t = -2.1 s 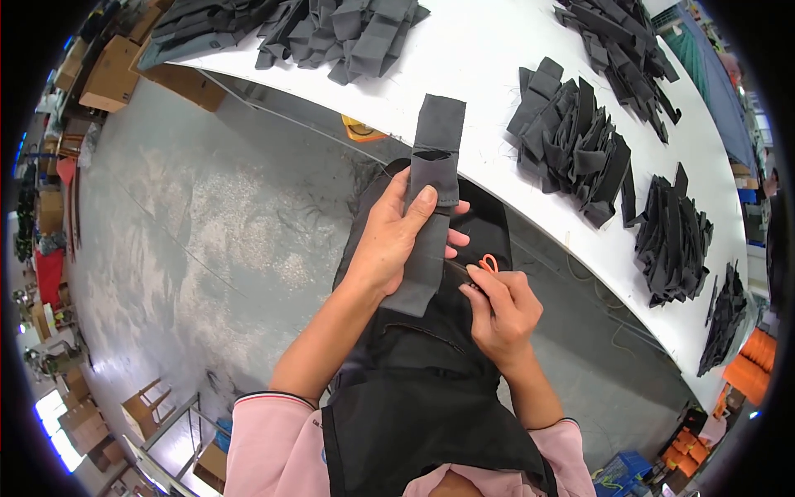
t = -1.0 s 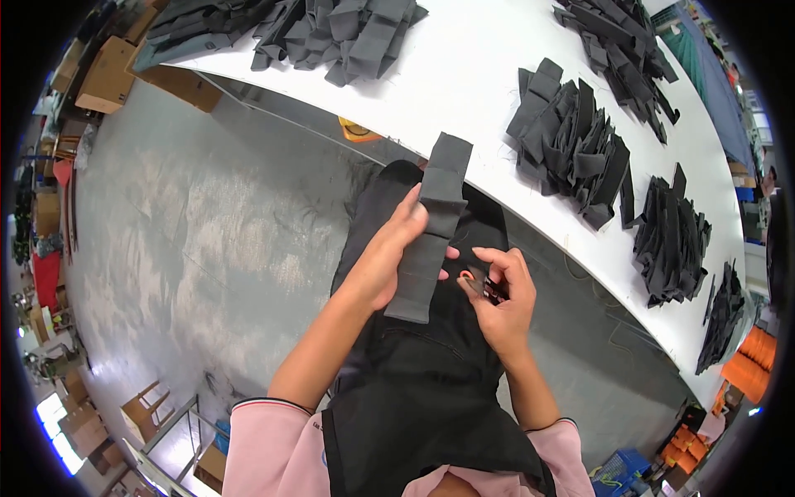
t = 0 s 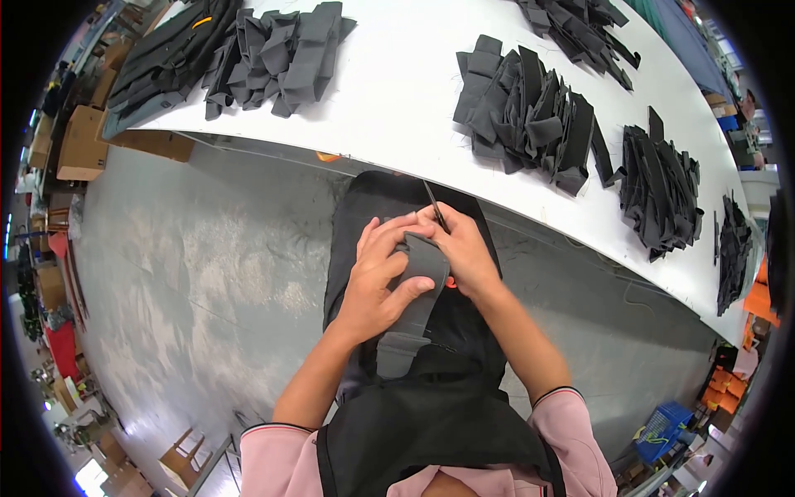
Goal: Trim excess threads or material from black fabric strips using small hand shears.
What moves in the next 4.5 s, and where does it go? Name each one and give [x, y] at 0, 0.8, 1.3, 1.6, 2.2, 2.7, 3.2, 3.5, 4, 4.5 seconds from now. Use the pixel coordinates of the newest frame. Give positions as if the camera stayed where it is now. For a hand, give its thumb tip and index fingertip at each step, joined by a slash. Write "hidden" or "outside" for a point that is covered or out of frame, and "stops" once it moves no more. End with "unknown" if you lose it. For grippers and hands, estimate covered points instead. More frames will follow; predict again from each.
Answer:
small thread snips with orange cord: [439, 214] [460, 266] [451, 267] [441, 265] [418, 327] [438, 259] [468, 262] [449, 255] [447, 257] [442, 261]
black fabric strip: [415, 292] [404, 284] [405, 286] [406, 287] [399, 255] [404, 263] [399, 240] [404, 240] [401, 241] [411, 264]
left hand: [439, 295]/[411, 276] [416, 278]/[419, 256] [419, 278]/[421, 262] [422, 280]/[423, 263] [393, 202]/[407, 224] [406, 269]/[408, 244] [398, 246]/[395, 260] [406, 254]/[396, 263] [408, 257]/[391, 267] [406, 256]/[407, 273]
right hand: [415, 221]/[411, 226] [453, 271]/[457, 256] [443, 275]/[453, 258] [435, 272]/[447, 255] [425, 319]/[405, 300] [410, 263]/[416, 267] [456, 264]/[466, 245] [447, 261]/[451, 243] [446, 257]/[451, 241] [422, 259]/[427, 243]

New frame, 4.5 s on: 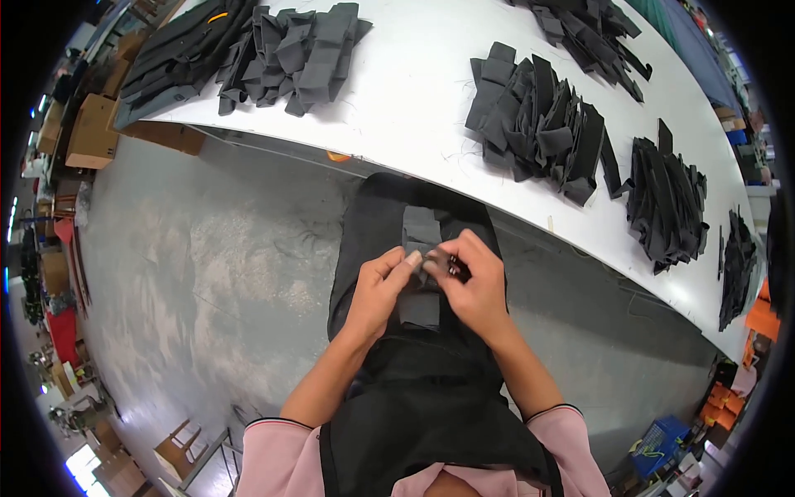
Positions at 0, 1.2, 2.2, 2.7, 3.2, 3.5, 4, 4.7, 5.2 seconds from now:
small thread snips with orange cord: [452, 266] [456, 295] [439, 296] [438, 293] [524, 241] [586, 144] [570, 151] [562, 153] [548, 158]
black fabric strip: [421, 267] [407, 270] [415, 268] [409, 268] [395, 172] [291, 57] [287, 73] stops
black fabric strip: hidden hidden hidden hidden hidden [559, 129] [549, 120] [548, 120] [543, 131]
left hand: [417, 259]/[417, 276] [409, 244]/[410, 255] [415, 249]/[416, 263] [408, 241]/[414, 248] [388, 196]/[382, 188] [302, 62]/[290, 63] [484, 141]/[487, 117] [549, 133]/[541, 111] [522, 160]/[517, 121]
right hand: [433, 263]/[439, 247] [444, 298]/[450, 283] [432, 298]/[443, 288] [430, 294]/[431, 280] [509, 224]/[498, 224] [577, 120]/[576, 126] [544, 123]/[564, 116] [531, 154]/[549, 120] [529, 164]/[539, 136]

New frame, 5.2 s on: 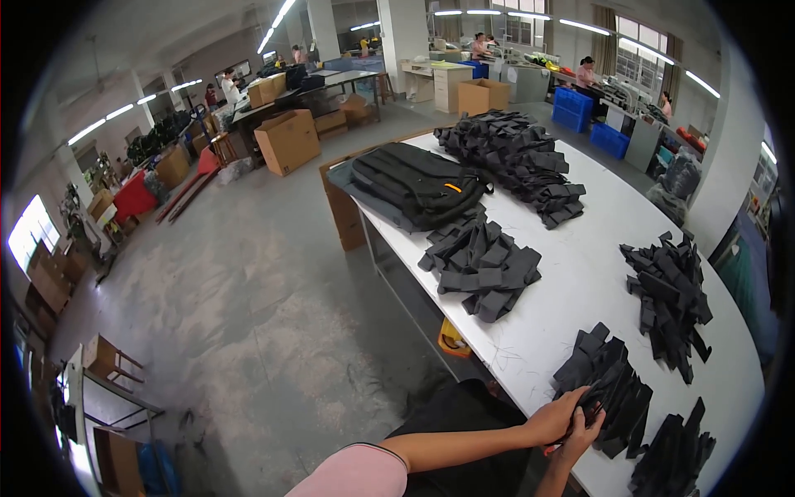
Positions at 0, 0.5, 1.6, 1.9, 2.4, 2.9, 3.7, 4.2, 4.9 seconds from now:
small thread snips with orange cord: [591, 414] [563, 433] [516, 443] [512, 442] [508, 445] [506, 447] [496, 455] [487, 458] [490, 454]
black fabric strip: [596, 395] [547, 429] [484, 438] [486, 441] [482, 444] [479, 446] [471, 454] [466, 457] [463, 457]
left hand: [575, 410]/[585, 384] [537, 425]/[547, 413] [499, 406]/[494, 426] [502, 410]/[492, 427] [501, 413]/[483, 428] [500, 415]/[482, 431] [498, 424]/[490, 445] [499, 432]/[487, 450] [496, 434]/[486, 452]
right hand: [577, 414]/[593, 398] [555, 437]/[568, 416] [512, 449]/[527, 431] [508, 450]/[520, 431] [505, 452]/[519, 436] [504, 453]/[514, 439] [506, 462]/[509, 448] [502, 464]/[503, 461] [505, 463]/[500, 453]

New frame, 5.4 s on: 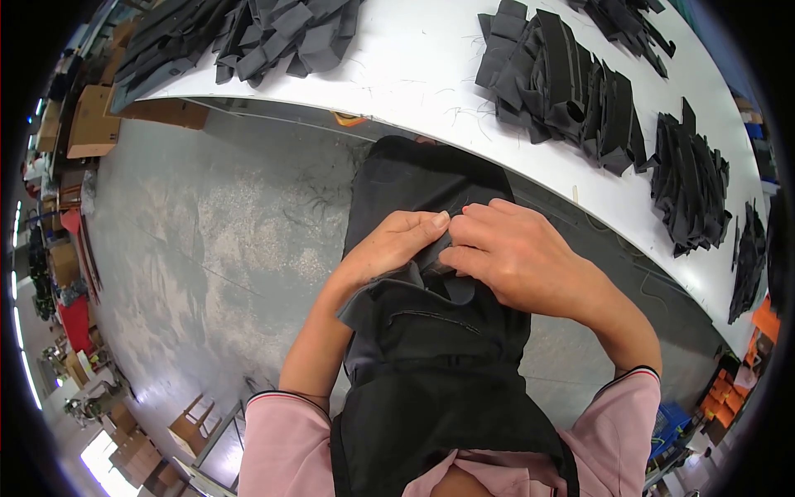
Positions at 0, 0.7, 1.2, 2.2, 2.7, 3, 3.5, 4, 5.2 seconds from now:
small thread snips with orange cord: [442, 267] [471, 295] [510, 261] [498, 266] [511, 279] [495, 301] [519, 280] [528, 288] [483, 253]
black fabric strip: [420, 270] [433, 264] [441, 264] [450, 268] [454, 284] [445, 299] [447, 295] [459, 260] [451, 206]
left hand: [445, 216]/[452, 240] [453, 213]/[455, 245] [450, 216]/[434, 240] [465, 244]/[450, 253] [470, 246]/[464, 262] [475, 261]/[461, 271] [473, 257]/[454, 266] [460, 235]/[451, 226] [449, 252]/[443, 215]
right hand: [471, 268]/[456, 261] [484, 279]/[458, 274] [483, 267]/[484, 261] [467, 277]/[474, 271] [471, 285]/[490, 274] [484, 299]/[478, 282] [491, 287]/[501, 284] [495, 283]/[505, 268] [490, 263]/[491, 244]

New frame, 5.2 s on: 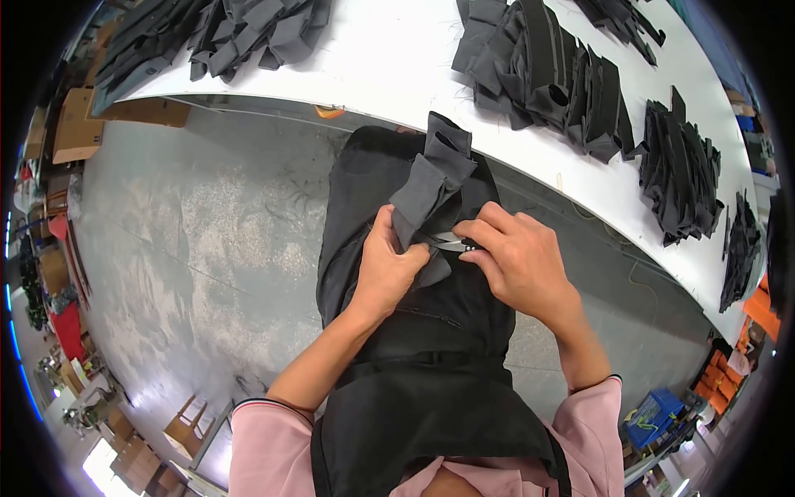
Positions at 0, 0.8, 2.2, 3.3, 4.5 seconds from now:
small thread snips with orange cord: [461, 245] [437, 211] [418, 275] [415, 236] [404, 275]
black fabric strip: [427, 196] [388, 192] [393, 200] [388, 180] [366, 157]
left hand: [426, 245]/[420, 206] [408, 207]/[410, 191] [370, 191]/[404, 168] [371, 199]/[400, 172] [354, 158]/[377, 142]
right hand: [470, 255]/[469, 236] [428, 223]/[439, 200] [418, 278]/[420, 263] [416, 244]/[422, 226] [400, 265]/[391, 262]

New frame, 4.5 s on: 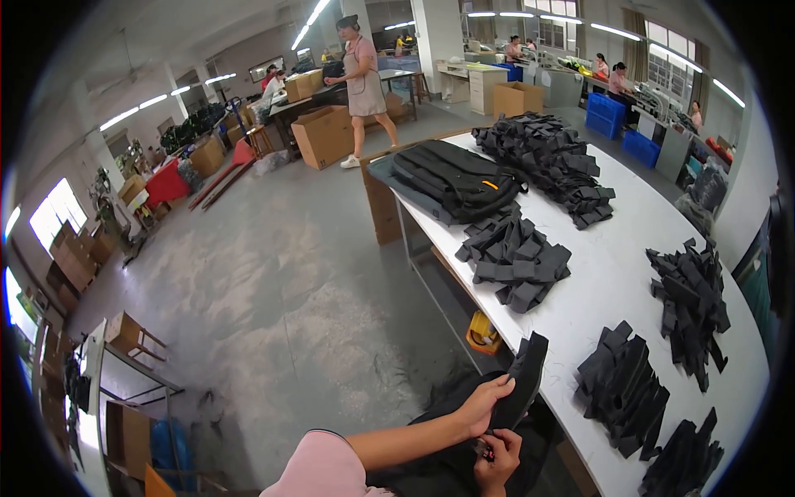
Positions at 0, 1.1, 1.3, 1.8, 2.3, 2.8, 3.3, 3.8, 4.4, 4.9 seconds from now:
small thread snips with orange cord: [484, 449] [511, 443] [508, 449] [505, 445] [511, 432] [500, 426] [523, 432] [496, 407] [462, 378] [444, 380]
black fabric strip: [519, 383] [519, 398] [511, 406] [507, 394] [490, 388] [491, 395] [491, 397] [475, 383] [453, 358] [423, 351]
left hand: [516, 379]/[527, 380] [508, 388]/[521, 391] [506, 390]/[522, 394] [500, 381]/[519, 390] [480, 374]/[493, 379] [483, 380]/[495, 386] [487, 387]/[497, 391] [467, 373]/[478, 383] [437, 348]/[454, 363] [422, 352]/[422, 364]
right hand: [485, 443]/[486, 437] [497, 436]/[506, 443] [491, 442]/[506, 446] [484, 440]/[507, 434] [502, 434]/[518, 423] [495, 431]/[510, 419] [509, 428]/[521, 415] [478, 408]/[484, 409] [449, 384]/[452, 384] [432, 386]/[438, 366]

